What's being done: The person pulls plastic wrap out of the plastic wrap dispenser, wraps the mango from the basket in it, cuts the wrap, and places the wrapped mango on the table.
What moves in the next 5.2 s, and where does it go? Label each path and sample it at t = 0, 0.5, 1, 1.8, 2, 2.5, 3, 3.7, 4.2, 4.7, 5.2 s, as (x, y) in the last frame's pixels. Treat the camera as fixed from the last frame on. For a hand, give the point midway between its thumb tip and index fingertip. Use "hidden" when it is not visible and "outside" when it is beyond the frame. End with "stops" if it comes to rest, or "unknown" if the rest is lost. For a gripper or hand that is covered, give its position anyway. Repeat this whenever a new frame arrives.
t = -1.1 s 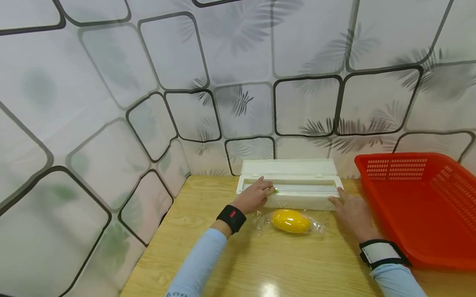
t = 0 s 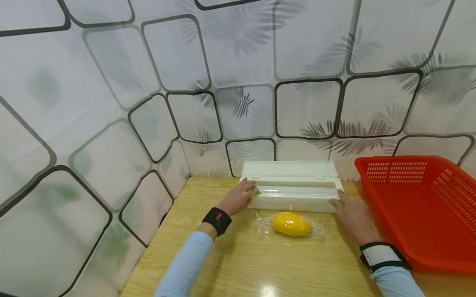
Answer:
green slide cutter of the dispenser: (258, 191) (246, 191) (241, 191) stops
left hand: (254, 194) (244, 193) (239, 192) (236, 194) (237, 193) (235, 193) (250, 198) (252, 201) (249, 202) (247, 205) (279, 201)
right hand: (335, 195) (335, 194) (335, 194) (335, 194) (335, 192) (340, 194) (328, 204) (329, 208) unknown

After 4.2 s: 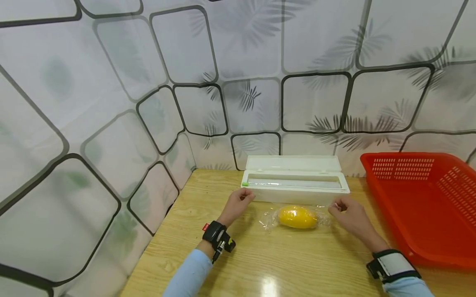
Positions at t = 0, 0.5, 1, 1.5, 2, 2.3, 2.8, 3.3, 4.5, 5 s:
sheet of clear plastic wrap: (295, 211) (296, 211) (304, 213) (310, 213) (308, 215) (308, 217) (307, 216) (307, 215) (298, 215) (298, 217)
left hand: (254, 195) (252, 198) (283, 195) (289, 197) (290, 203) (294, 208) (291, 213) (295, 213) stops

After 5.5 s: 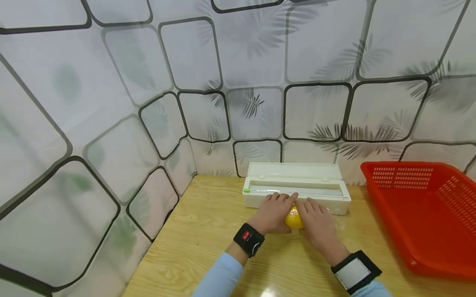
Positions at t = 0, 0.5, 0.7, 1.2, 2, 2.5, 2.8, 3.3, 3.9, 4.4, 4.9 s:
sheet of clear plastic wrap: (296, 218) (298, 216) (298, 215) (298, 212) (298, 212) (293, 217) (290, 217) (287, 220) (288, 216) stops
left hand: (294, 212) (289, 216) (289, 214) (288, 205) (297, 201) (292, 200) (289, 201) (289, 205) (279, 195) (282, 197) (285, 195)
right hand: (299, 215) (302, 214) (302, 216) (300, 217) (300, 213) (292, 219) (286, 220) (284, 225) (290, 222) (293, 225) (295, 224)

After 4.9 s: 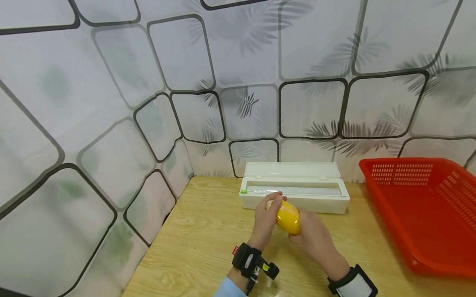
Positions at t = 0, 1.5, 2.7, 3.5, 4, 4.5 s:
yellow mango: (288, 217) (285, 214) (292, 220) (298, 217) (308, 224) (310, 218)
sheet of clear plastic wrap: (288, 217) (300, 214) (293, 220) (298, 217) (308, 224) (310, 218)
left hand: (281, 196) (282, 214) (285, 217) (296, 218) (307, 226) (304, 207)
right hand: (293, 224) (321, 206) (297, 215) (302, 201) (315, 206) (324, 199)

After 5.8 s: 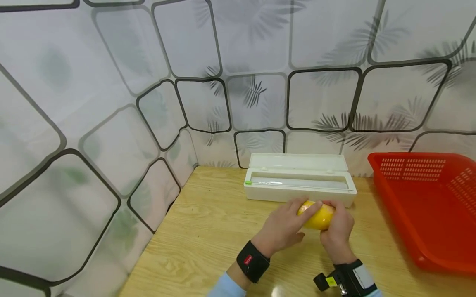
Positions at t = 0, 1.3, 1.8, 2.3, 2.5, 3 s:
yellow mango: (317, 215) (296, 210) (299, 212) (299, 221) (300, 224) (301, 225)
sheet of clear plastic wrap: (317, 215) (298, 210) (300, 212) (299, 221) (300, 224) (301, 225)
left hand: (312, 220) (288, 208) (291, 213) (291, 220) (293, 223) (294, 224)
right hand: (327, 196) (296, 202) (302, 213) (304, 222) (305, 225) (306, 226)

